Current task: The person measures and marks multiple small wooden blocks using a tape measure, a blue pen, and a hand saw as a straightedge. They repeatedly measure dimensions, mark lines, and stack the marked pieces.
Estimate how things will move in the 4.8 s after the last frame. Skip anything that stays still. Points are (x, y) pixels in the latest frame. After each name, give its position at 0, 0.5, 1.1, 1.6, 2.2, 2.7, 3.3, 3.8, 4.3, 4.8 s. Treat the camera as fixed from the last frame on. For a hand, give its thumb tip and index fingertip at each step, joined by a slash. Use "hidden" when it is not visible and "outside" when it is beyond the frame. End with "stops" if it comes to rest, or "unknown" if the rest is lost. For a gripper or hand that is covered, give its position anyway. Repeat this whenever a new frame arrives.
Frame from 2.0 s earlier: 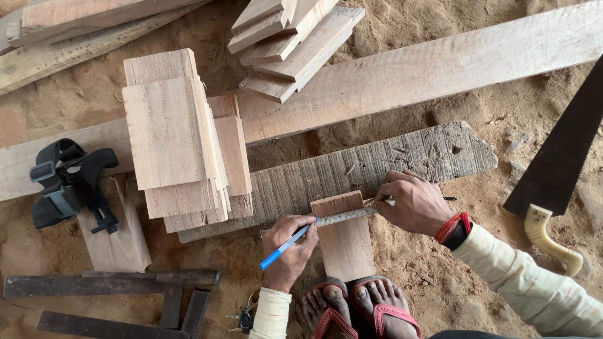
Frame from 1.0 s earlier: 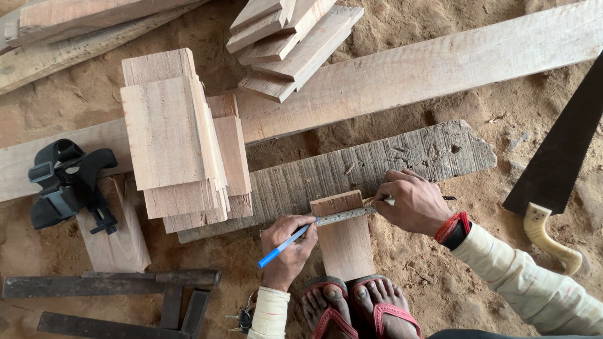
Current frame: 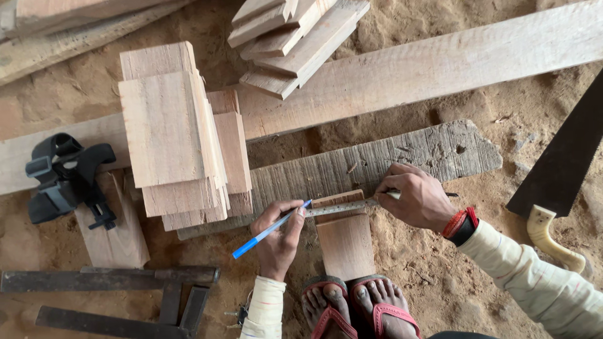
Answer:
blue pen: (270, 230) (273, 230) (285, 234) (285, 232) (286, 233) (256, 265) (272, 264) (295, 276) (299, 278) (324, 283)
white tape measure: (354, 205) (355, 205) (357, 204) (357, 203) (357, 204) (347, 241) (350, 246) (353, 263) (432, 245) (432, 245)
hand saw with cream handle: (558, 171) (558, 171) (558, 171) (558, 171) (558, 171) (558, 171) (558, 171) (558, 171) (558, 171) (570, 159)
left hand: (300, 209)/(300, 203) (301, 211)/(302, 205) (315, 214)/(313, 209) (315, 213)/(312, 209) (315, 212)/(312, 208) (278, 235)/(277, 229) (277, 238)/(277, 231) (304, 252)/(303, 246) (311, 263)/(308, 256) (335, 265)/(332, 256)
right hand: (380, 197)/(382, 195) (380, 198)/(382, 195) (380, 197)/(383, 194) (380, 196)/(383, 194) (380, 196)/(382, 194) (384, 217)/(390, 206) (389, 223)/(390, 213) (377, 246)/(375, 238) (501, 180)/(530, 166) (546, 179)/(592, 180)

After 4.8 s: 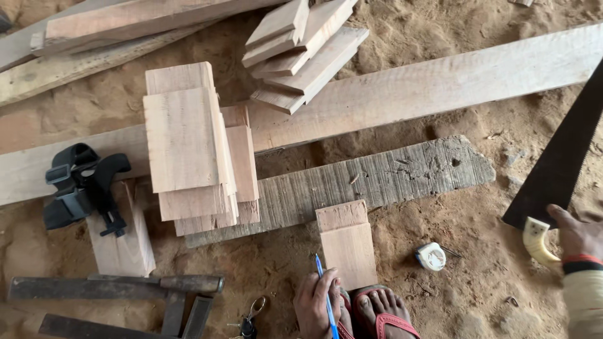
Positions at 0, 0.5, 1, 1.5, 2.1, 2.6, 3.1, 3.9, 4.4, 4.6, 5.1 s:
blue pen: (326, 297) (323, 283) (309, 284) (313, 290) (324, 278) (342, 246) (342, 249) (299, 279) (307, 289) (306, 291) (309, 285)
hand saw with cream handle: (555, 174) (567, 167) (393, 128) (379, 143) (378, 145) (376, 143) (375, 143) (338, 149) (335, 154) stops
left hand: (336, 279)/(333, 269) (333, 277)/(333, 268) (326, 281)/(323, 272) (329, 282)/(327, 270) (342, 266)/(331, 239) (350, 227)/(346, 213) (350, 228)/(348, 220) (304, 257)/(298, 244) (313, 270)/(305, 254) (312, 272)/(304, 255) (317, 267)/(308, 250)
right hand: (539, 195)/(582, 197) (534, 198)/(539, 193) (387, 191)/(388, 163) (374, 207)/(377, 174) (367, 206)/(370, 175) (367, 202)/(371, 170) (367, 201)/(371, 170) (344, 207)/(348, 178) (342, 211)/(352, 188) stops

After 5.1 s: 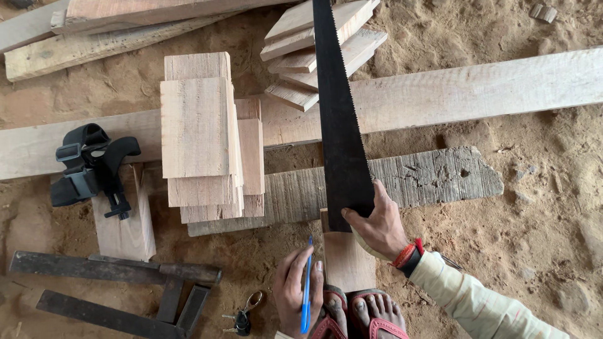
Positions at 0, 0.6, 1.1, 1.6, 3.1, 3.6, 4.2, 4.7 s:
blue pen: (307, 284) (323, 256) (319, 273) (304, 253) (293, 224) (317, 253) (317, 262) (314, 276)
hand saw with cream handle: (344, 155) (343, 154) (340, 155) (335, 156) (472, 137) stops
small wooden block with tenon: (348, 253) (348, 253) (348, 253) (348, 253) (355, 219) (354, 230) (339, 228) (340, 238)
left hand: (317, 267)/(309, 249) (331, 239)/(323, 221) (325, 246)/(324, 235) (319, 232)/(319, 232) (315, 218)/(305, 198) (336, 248)/(325, 229) (326, 252)/(311, 235) (324, 261)/(313, 250)
right hand: (347, 210)/(359, 190) (345, 209)/(361, 188) (343, 210)/(359, 191) (340, 209)/(354, 189) (377, 235)/(373, 203) (380, 214)/(374, 204) (361, 237)/(362, 213) (359, 248)/(362, 225)

